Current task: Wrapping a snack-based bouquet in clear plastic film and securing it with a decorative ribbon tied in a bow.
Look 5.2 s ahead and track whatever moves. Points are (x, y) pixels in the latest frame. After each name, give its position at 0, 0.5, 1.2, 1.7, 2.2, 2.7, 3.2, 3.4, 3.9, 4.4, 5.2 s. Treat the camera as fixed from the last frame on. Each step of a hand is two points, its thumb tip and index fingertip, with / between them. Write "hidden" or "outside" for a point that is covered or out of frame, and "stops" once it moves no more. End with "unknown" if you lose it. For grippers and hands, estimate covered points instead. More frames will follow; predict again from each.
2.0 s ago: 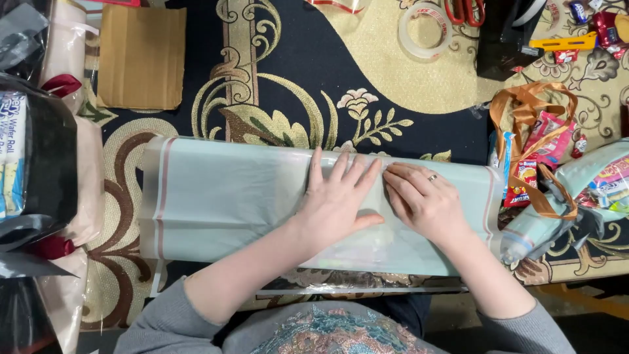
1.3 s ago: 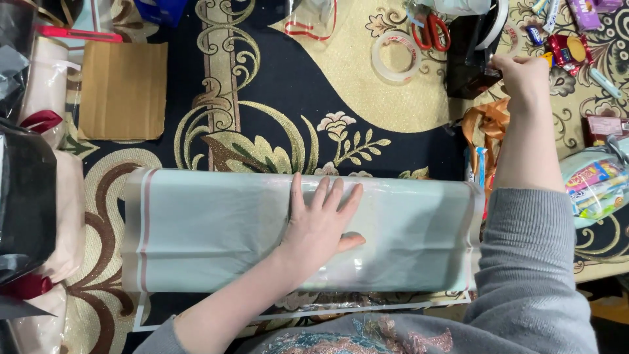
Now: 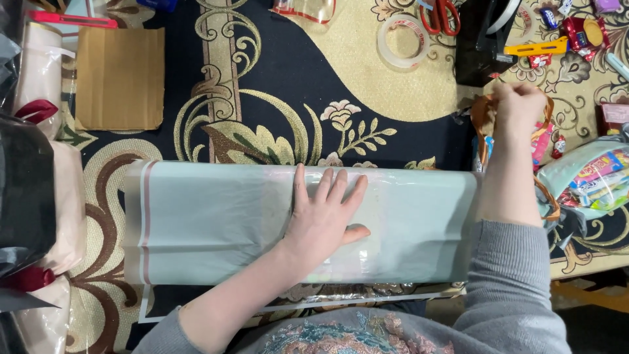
piece of clear tape: (494, 83) (391, 166) (380, 178) (379, 181) (377, 181) (376, 180) hidden hidden hidden hidden hidden
left hand: (368, 231)/(361, 177) (371, 229)/(364, 179) (371, 232)/(362, 180) (370, 231)/(362, 180) (369, 231)/(362, 181) (370, 231)/(362, 180) (329, 202)/(328, 168) (312, 207)/(311, 175) (313, 208)/(314, 179) (307, 212)/(308, 181) (307, 212)/(308, 181)
right hand: (496, 91)/(497, 91) (404, 175)/(399, 176) (389, 185)/(387, 177) (383, 189)/(387, 176) (385, 196)/(386, 181) (387, 199)/(380, 180) (390, 212)/(372, 183) (391, 213)/(372, 183) (430, 156)/(420, 144) (511, 49)/(508, 50) (495, 80)/(508, 89)

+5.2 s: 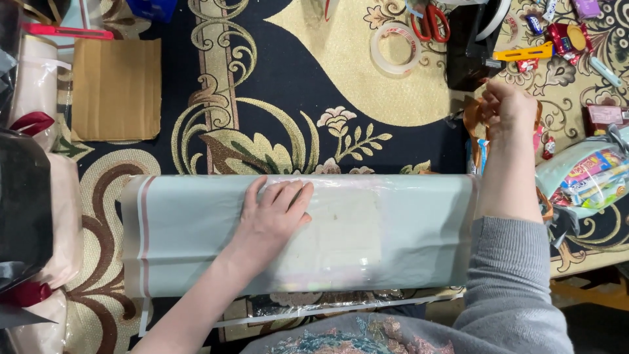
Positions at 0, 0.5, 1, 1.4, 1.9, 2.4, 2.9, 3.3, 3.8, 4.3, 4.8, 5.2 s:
piece of clear tape: hidden hidden hidden (358, 165) (320, 185) (319, 186) (321, 185) (325, 185) hidden hidden hidden hidden
left hand: (306, 217)/(307, 187) (307, 216)/(308, 186) (305, 215)/(306, 186) (308, 213)/(309, 186) (309, 208)/(311, 187) (300, 190)/(312, 181) (302, 189)/(316, 182) (303, 190)/(315, 184) (306, 195)/(318, 183) (303, 192)/(316, 181) (270, 205)/(273, 189) (273, 211)/(264, 190)
right hand: (485, 84)/(498, 92) (483, 84)/(487, 83) (488, 84)/(489, 86) (372, 167)/(365, 159) (339, 191)/(327, 182) (343, 189)/(329, 190) (345, 189)/(332, 190) (361, 206)/(341, 194) (369, 238)/(347, 233) (345, 219)/(326, 210) (506, 85)/(501, 70) (498, 57)/(495, 59)

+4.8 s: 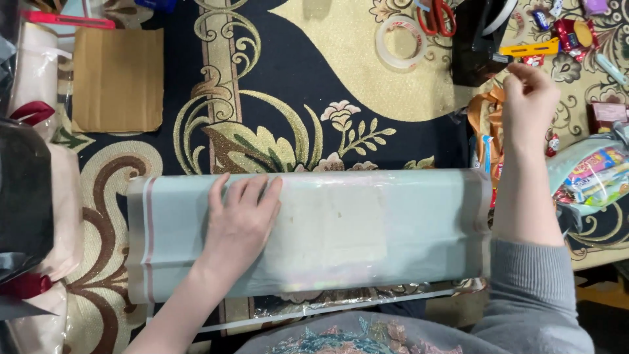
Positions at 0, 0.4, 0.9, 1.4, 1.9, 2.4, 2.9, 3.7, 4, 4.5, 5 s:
left hand: (273, 198)/(277, 181) (276, 204)/(268, 183) (275, 204)/(264, 180) (274, 206)/(255, 183) (256, 204)/(251, 187) (260, 206)/(252, 185) (261, 209)/(249, 188) (259, 209)/(248, 186) (254, 206)/(254, 186) (256, 207)/(254, 184) (277, 213)/(266, 177)
right hand: (512, 79)/(507, 64) (503, 52)/(500, 54) (508, 66)/(514, 66) (493, 76)/(495, 74) (496, 74)/(492, 74) (493, 80)/(494, 78) (378, 103)/(379, 103) (266, 188)/(271, 187) (269, 191)/(271, 187) (278, 198)/(268, 186) (328, 263)/(323, 237)

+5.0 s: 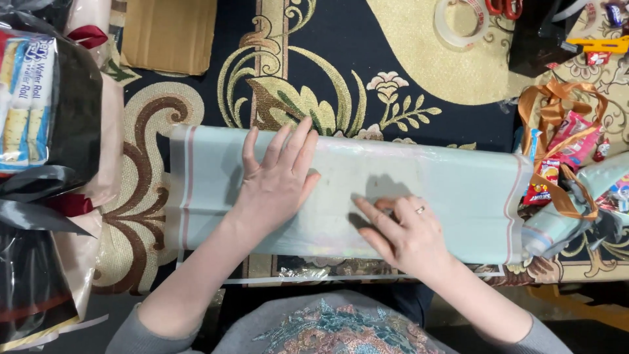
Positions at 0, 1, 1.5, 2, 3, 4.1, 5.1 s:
snack bouquet in mint-green wrap and clear film: (348, 198) (349, 151) (348, 149) (352, 149) (354, 150) (355, 151) (359, 147)
left hand: (317, 174)/(314, 134) (346, 227)/(356, 218) (355, 268)/(364, 228) (357, 252)/(365, 230) (350, 209)/(350, 213) (337, 212)/(338, 206) (334, 194)/(329, 193)
right hand: (363, 231)/(361, 204) (382, 212)/(382, 184) (372, 208)/(360, 185) (374, 202)/(355, 188) (376, 234)/(382, 237) (384, 212)/(384, 206) (385, 200)/(393, 197)

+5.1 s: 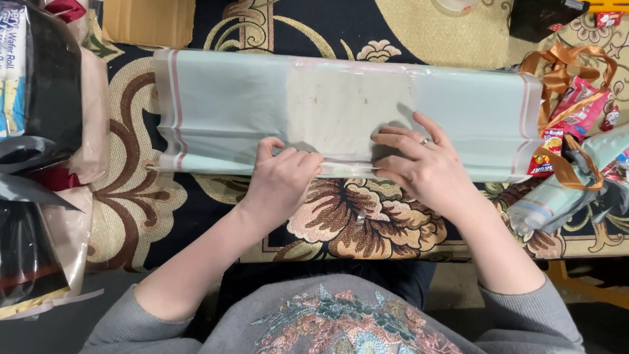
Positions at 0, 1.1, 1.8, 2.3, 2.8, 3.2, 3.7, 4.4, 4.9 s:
snack bouquet in mint-green wrap and clear film: (345, 118) (342, 116) (341, 114) (347, 88) (350, 88) (346, 90) (340, 90) (343, 91) (345, 89)
left hand: (320, 167)/(315, 166) (355, 155)/(355, 156) (362, 157)/(356, 152) (366, 127)/(360, 127) (305, 130)/(294, 130) (375, 135)/(375, 125) (374, 133)/(391, 122) (359, 130)/(392, 124) (364, 125)/(393, 123)
right hand: (372, 172)/(380, 168) (392, 175)/(404, 159) (383, 157)/(389, 154) (379, 128)/(385, 123) (381, 126)/(388, 126) (379, 128)/(390, 127) (409, 126)/(424, 122) (606, 1)/outside outside

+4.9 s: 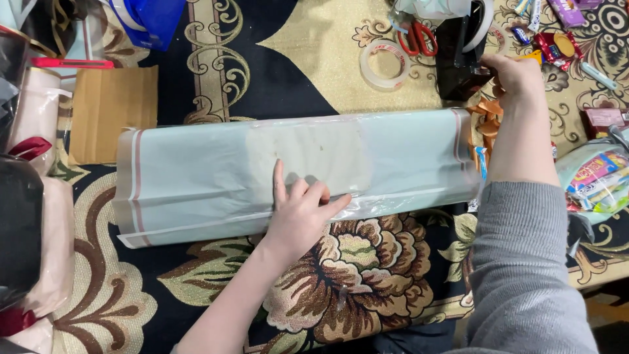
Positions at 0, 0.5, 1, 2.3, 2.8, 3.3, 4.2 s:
piece of clear tape: hidden hidden (482, 77) (349, 205) (348, 201) stops
left hand: (322, 202)/(348, 197) (318, 203)/(348, 197) (317, 205)/(347, 193) (327, 207)/(350, 189) (327, 206)/(342, 188) (333, 206)/(341, 186) (327, 209)/(341, 183)
right hand: (480, 58)/(493, 65) (499, 76)/(502, 79) (479, 85)/(476, 92) (352, 204)/(361, 200) (352, 213)/(363, 216) (431, 150)/(425, 140) (491, 61)/(504, 68)

